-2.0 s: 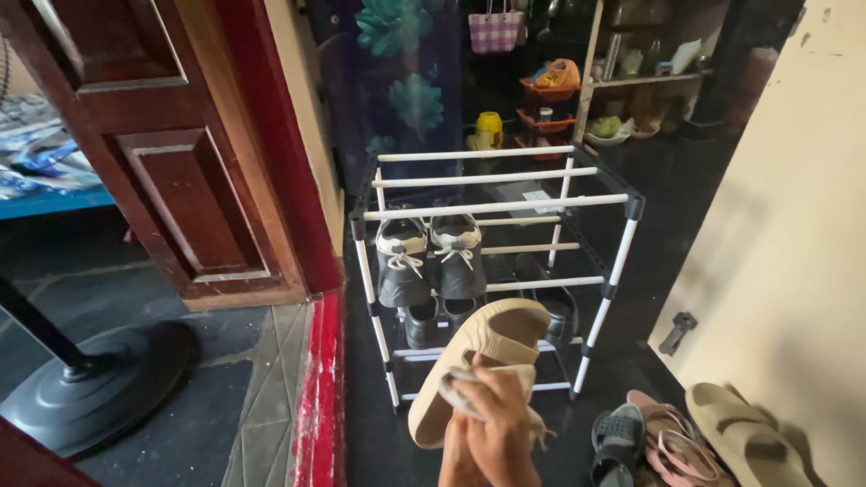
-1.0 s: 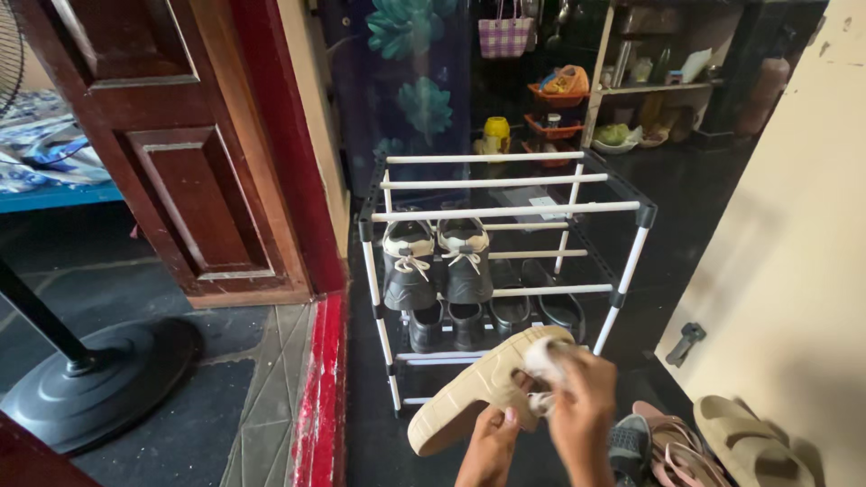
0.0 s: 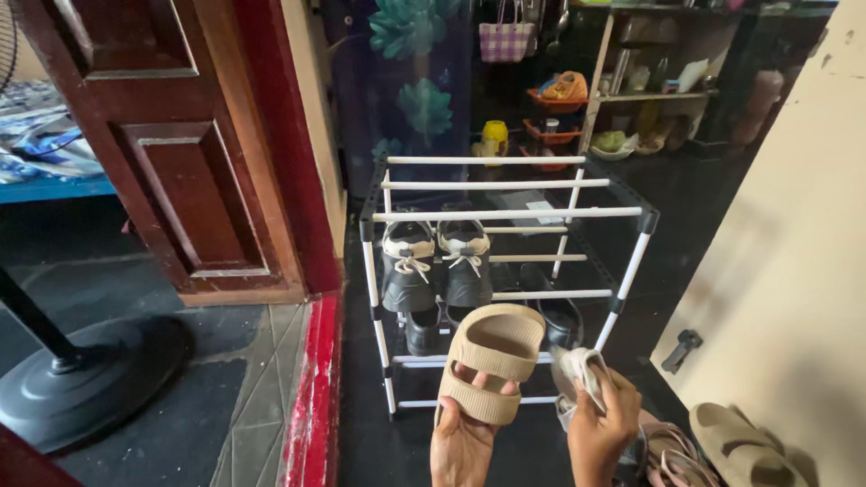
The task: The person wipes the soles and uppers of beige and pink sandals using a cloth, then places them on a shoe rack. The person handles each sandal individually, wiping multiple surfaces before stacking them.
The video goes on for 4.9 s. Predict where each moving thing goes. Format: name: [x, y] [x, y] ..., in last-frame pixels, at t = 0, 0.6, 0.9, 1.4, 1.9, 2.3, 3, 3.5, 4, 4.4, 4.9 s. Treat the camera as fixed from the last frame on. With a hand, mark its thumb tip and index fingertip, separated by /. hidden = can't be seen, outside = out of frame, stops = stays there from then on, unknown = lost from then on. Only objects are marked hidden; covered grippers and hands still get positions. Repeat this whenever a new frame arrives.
beige slide sandal: [487, 371] [485, 363] [470, 370] [449, 368] [452, 351] [476, 360] [476, 378] [476, 379] [487, 381] [487, 389] [514, 386]
white cloth: [579, 377] [523, 371] [539, 403] [504, 419] [493, 395] [522, 382] [533, 381] [535, 380] [565, 376] [549, 367] [456, 376]
left hand: [439, 394]/[459, 359] [458, 393]/[463, 359] [429, 393]/[442, 364] [408, 398]/[421, 365] [420, 395]/[427, 362] [446, 401]/[449, 364] [480, 401]/[473, 365] [482, 405]/[479, 369] [491, 419]/[494, 379] [512, 431]/[517, 396] [521, 441]/[526, 416]
right hand: [574, 380]/[584, 359] [523, 379]/[535, 361] [539, 384]/[545, 371] [501, 415]/[511, 403] [500, 395]/[505, 377] [517, 385]/[534, 367] [527, 386]/[538, 375] [536, 385]/[548, 373] [567, 386]/[581, 371] [555, 383]/[566, 362] [456, 411]/[437, 390]

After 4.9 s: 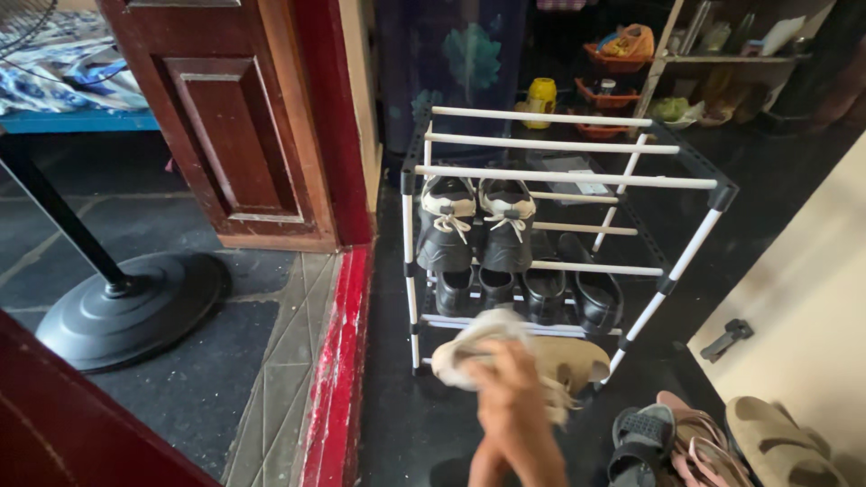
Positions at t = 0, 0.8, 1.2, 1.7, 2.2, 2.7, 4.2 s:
beige slide sandal: [541, 363] [488, 348] [482, 326] [470, 324] [448, 321] [460, 315] [470, 338]
white cloth: [487, 346] [564, 348] [554, 378] [543, 385] [516, 388] [517, 358] [523, 339]
left hand: [545, 418]/[551, 393] [494, 377]/[488, 347] [462, 364]/[460, 335] [451, 360]/[447, 327] [427, 361]/[428, 329] [449, 365]/[449, 333] [465, 368]/[456, 340]
right hand: [485, 382]/[467, 359] [578, 367]/[588, 336] [568, 372]/[573, 354] [552, 381]/[556, 362] [531, 385]/[530, 363] [485, 383]/[492, 370] [533, 377]/[531, 348]

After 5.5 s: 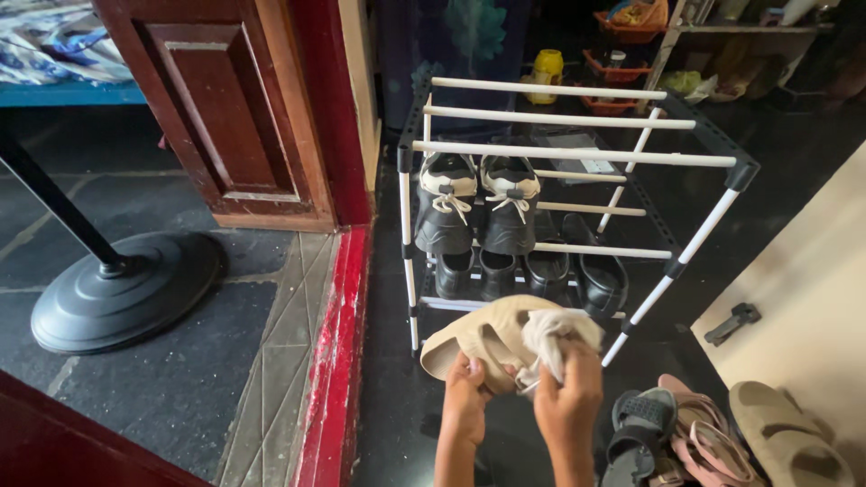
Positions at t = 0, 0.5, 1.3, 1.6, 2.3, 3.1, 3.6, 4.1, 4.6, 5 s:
beige slide sandal: [495, 341] [477, 355] [501, 334] [494, 332] [492, 332] [502, 331] [497, 325] [504, 324] [504, 332] [496, 320]
white cloth: [555, 338] [517, 386] [514, 398] [521, 403] [486, 368] [497, 365] [534, 352] [514, 371] [494, 373] [527, 357]
left hand: [476, 357]/[488, 342] [462, 363]/[472, 349] [478, 353]/[495, 370] [480, 355]/[483, 374] [466, 369]/[474, 380] [475, 364]/[480, 375] [468, 355]/[477, 367] [479, 357]/[483, 367] [469, 358]/[472, 371] [469, 355]/[475, 365]
right hand: [544, 353]/[555, 341] [502, 375]/[510, 342] [551, 370]/[536, 353] [548, 368]/[541, 363] [495, 396]/[485, 370] [504, 393]/[498, 370] [521, 377]/[522, 353] [503, 385]/[504, 364] [492, 394]/[491, 370] [518, 384]/[521, 358]

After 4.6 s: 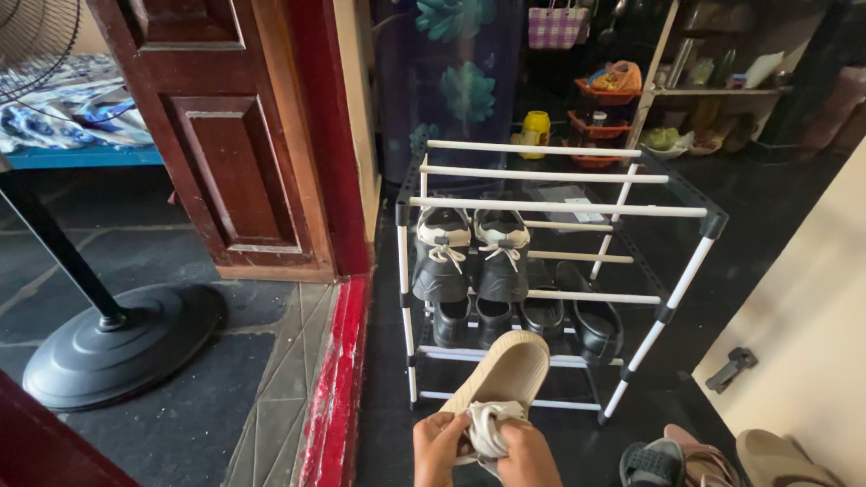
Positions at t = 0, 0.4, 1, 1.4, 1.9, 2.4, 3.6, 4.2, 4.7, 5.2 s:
beige slide sandal: [501, 384] [493, 373] [493, 373] [468, 361] [477, 371] [484, 394] [514, 453] [531, 395] [496, 364] [553, 352]
white cloth: [491, 426] [523, 409] [492, 421] [514, 443] outside outside stops
left hand: [466, 412]/[470, 426] [467, 408]/[472, 419] [465, 405]/[471, 419] [448, 398]/[458, 404] [454, 401]/[459, 405] [470, 413]/[465, 422] [424, 405]/[434, 410] [528, 445]/[517, 394] [499, 400]/[474, 372] [539, 407]/[506, 355]
right hand: [490, 450]/[489, 424] [516, 439]/[518, 411] [503, 443]/[493, 413] [523, 450]/[509, 428] outside/[527, 462] [479, 441]/[477, 423] [505, 461]/[512, 473] [540, 414]/[536, 407] [524, 442]/[562, 379] [553, 430]/[597, 400]

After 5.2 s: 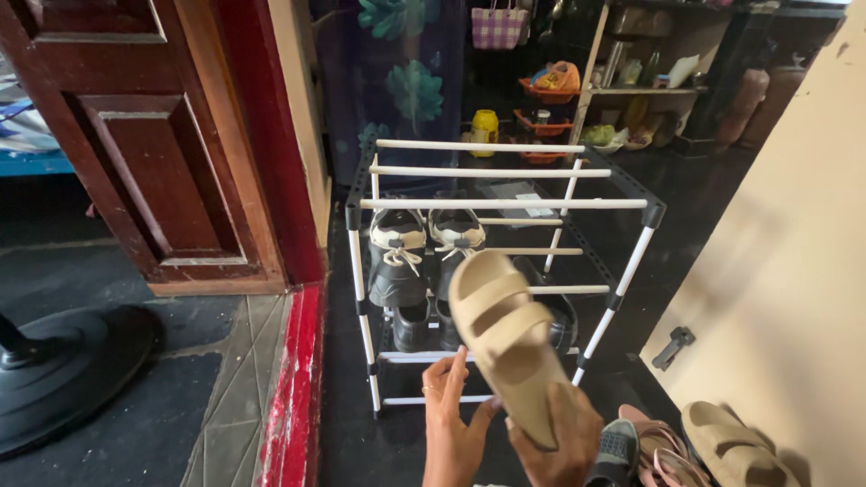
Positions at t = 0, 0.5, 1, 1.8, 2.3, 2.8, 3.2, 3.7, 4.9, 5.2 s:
beige slide sandal: [510, 344] [547, 249] [513, 235] [509, 244] stops
beige slide sandal: [736, 448] [736, 448] [736, 448] [736, 448] [750, 457] [540, 387] [428, 347] [404, 373] [429, 386] [437, 394]
white cloth: outside outside outside outside outside outside outside outside [440, 401] [478, 379]
left hand: [498, 401]/[463, 351] [481, 402]/[454, 361] [472, 404]/[447, 366] [481, 409]/[469, 385] [511, 424]/[500, 401] [540, 453]/[545, 455] [431, 406]/[451, 374] [366, 411]/[388, 374] [402, 406]/[430, 378] [420, 406]/[447, 378]
right hand: [513, 422]/[554, 388] [532, 288]/[563, 278] [496, 265]/[524, 254] [704, 380]/[717, 384] [757, 429]/[787, 430] [559, 361]/[560, 343] [476, 353]/[469, 341] [481, 426]/[479, 420] [438, 422]/[440, 387] [477, 399]/[479, 369]

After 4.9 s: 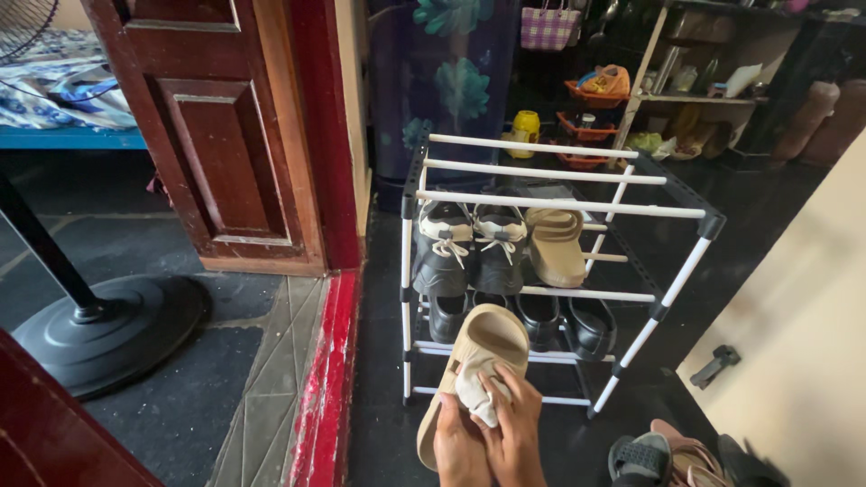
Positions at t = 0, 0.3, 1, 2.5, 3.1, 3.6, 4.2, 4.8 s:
beige slide sandal: [474, 372] [482, 380] [469, 368] [454, 363] [457, 360] [439, 361] [468, 378] [469, 390]
white cloth: [480, 388] [520, 370] [459, 398] [458, 402] [469, 406] [488, 422] [540, 411] [517, 368]
left hand: [442, 391]/[469, 366] [461, 392]/[487, 367] [438, 392]/[458, 367] [413, 390]/[431, 355] [411, 397]/[430, 364] [418, 396]/[415, 367] [472, 401]/[462, 367] [492, 407]/[499, 383]
right hand: [481, 407]/[486, 373] [519, 389]/[523, 360] [471, 414]/[472, 390] [462, 418]/[457, 393] [483, 424]/[479, 396] [489, 410]/[496, 388] [539, 391]/[549, 371] [509, 375]/[512, 351]

